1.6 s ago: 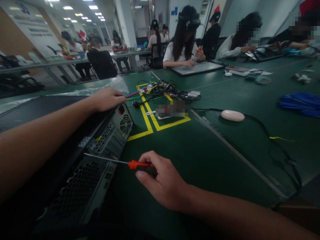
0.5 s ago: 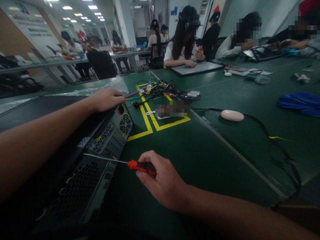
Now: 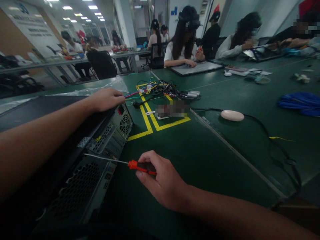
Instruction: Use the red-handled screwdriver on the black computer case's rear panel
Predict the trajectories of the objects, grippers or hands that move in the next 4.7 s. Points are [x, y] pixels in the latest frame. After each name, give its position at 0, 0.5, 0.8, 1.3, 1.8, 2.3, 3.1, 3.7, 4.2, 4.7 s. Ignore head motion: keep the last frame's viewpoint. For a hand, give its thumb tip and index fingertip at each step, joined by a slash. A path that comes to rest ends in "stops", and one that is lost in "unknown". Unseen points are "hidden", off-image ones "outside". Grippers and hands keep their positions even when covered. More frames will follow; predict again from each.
left hand: [126, 100]/[125, 104] [126, 100]/[125, 104] [125, 99]/[124, 104] [124, 99]/[122, 102] [124, 99]/[123, 100] [125, 99]/[123, 100] [123, 98]/[123, 100] [124, 98]/[124, 99] stops
right hand: [138, 172]/[138, 168] [137, 173]/[137, 168] [138, 167]/[135, 168] [138, 171]/[138, 165] [135, 165]/[140, 162] [134, 161]/[134, 159] [141, 170]/[141, 164] [138, 170]/[141, 167] [136, 174]/[138, 171] [136, 169]/[137, 167]

